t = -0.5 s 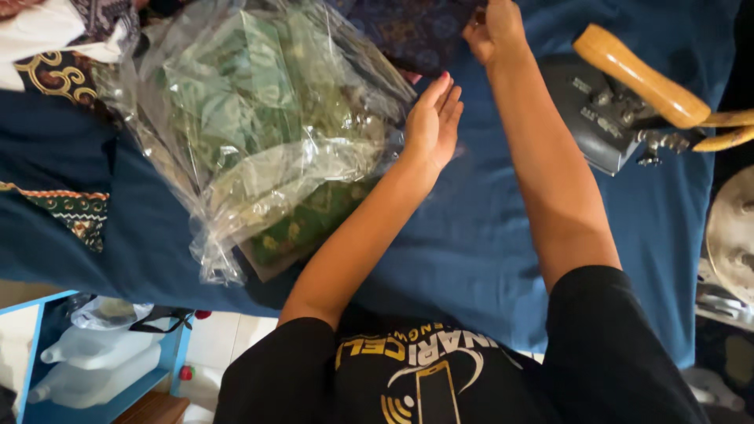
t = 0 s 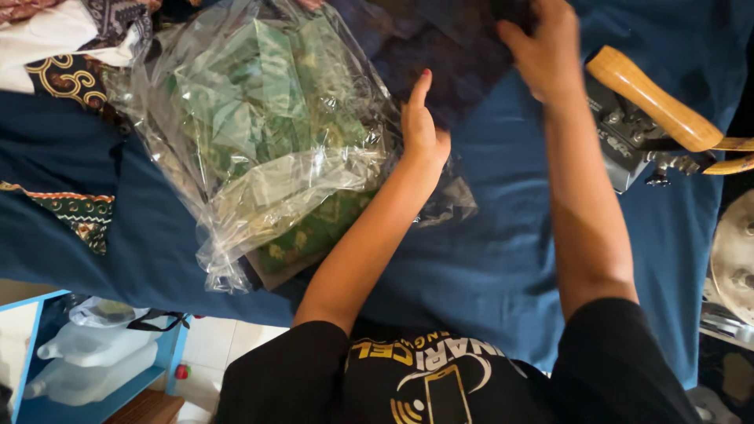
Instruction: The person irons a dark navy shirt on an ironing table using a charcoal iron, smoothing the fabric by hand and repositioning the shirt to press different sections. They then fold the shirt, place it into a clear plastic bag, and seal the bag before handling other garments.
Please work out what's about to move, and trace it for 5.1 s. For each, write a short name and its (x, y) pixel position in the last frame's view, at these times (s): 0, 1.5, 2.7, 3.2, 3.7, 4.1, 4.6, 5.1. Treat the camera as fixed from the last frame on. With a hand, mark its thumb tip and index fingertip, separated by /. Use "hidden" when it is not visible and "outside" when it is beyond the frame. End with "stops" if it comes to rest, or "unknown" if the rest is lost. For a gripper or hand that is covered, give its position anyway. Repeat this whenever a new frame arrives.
clear plastic bag: (265, 141) (265, 141) (337, 119) (332, 130) (326, 141) (322, 150) stops
navy floral folded shirt: (430, 53) (537, 182) (385, 175) (360, 116) (348, 67) (356, 104) (366, 142) (376, 119)
left hand: (427, 77)/(425, 70) (529, 291)/(515, 219) (262, 141)/(253, 120) unknown
right hand: (500, 25)/outside (493, 296)/(525, 255) (458, 259)/(454, 242) (368, 241)/(350, 207) (286, 163)/(280, 120) (288, 148)/(290, 122) (394, 181)/(385, 156) (301, 229)/(274, 186)

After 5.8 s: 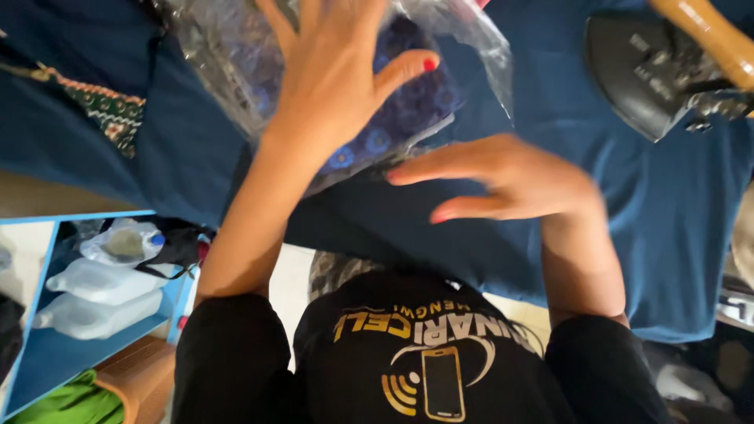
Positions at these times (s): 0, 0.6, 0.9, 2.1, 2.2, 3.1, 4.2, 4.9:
clear plastic bag: (330, 65) (308, 72) (308, 72) (308, 72) (308, 72) (355, 53) (362, 51) (369, 60)
pink shirt with yellow trim: hidden outside outside (532, 159) (541, 159) (484, 226) (286, 23) (344, 64)
left hand: (427, 75)/outside (570, 55)/outside (481, 29)/(477, 26) (523, 171)/(508, 129) (538, 179)/(524, 139) (351, 121)/(367, 106) (363, 119)/(396, 65) (347, 100)/(377, 56)
right hand: (440, 207)/(412, 167) outside outside (570, 162)/(586, 131) (550, 169)/(576, 128) (580, 254)/(545, 232) (336, 55)/(330, 36) (431, 26)/(437, 6)

